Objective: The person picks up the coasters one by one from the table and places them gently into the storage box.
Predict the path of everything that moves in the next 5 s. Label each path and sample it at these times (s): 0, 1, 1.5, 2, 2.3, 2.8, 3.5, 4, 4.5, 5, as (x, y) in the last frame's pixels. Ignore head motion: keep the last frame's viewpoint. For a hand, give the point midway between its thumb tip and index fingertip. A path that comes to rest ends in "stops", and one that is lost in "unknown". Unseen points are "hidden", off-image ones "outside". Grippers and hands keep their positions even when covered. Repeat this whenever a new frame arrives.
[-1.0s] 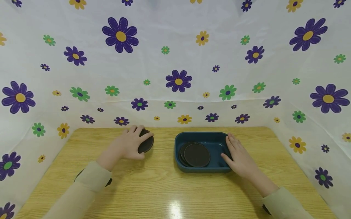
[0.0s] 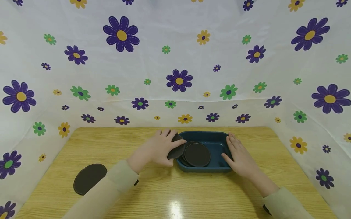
round black coaster: (174, 146) (194, 149) (198, 150) (198, 154) stops
left hand: (181, 149) (200, 152) (205, 152) (203, 152) (200, 152) (195, 153) (173, 156) (155, 157) (142, 162) (130, 167)

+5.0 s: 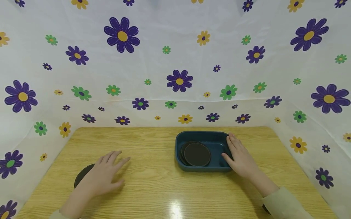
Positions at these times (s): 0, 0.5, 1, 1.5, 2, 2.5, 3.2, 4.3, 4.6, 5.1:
round black coaster: (89, 178) (89, 178) (94, 178) (95, 177) (96, 175) (105, 170) (121, 163) (144, 154) (151, 153) (164, 147)
left hand: (131, 167) (117, 173) (112, 175) (111, 174) (111, 174) (118, 169) (132, 161) (154, 154) (160, 152) (172, 148)

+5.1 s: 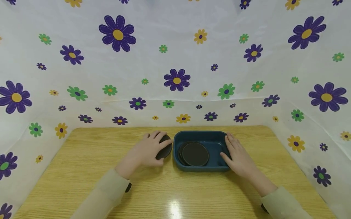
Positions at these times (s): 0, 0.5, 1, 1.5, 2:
round black coaster: (161, 147) (173, 142) (185, 143) (192, 145) (195, 148)
left hand: (170, 148) (180, 144) (192, 145) (200, 147) (203, 150)

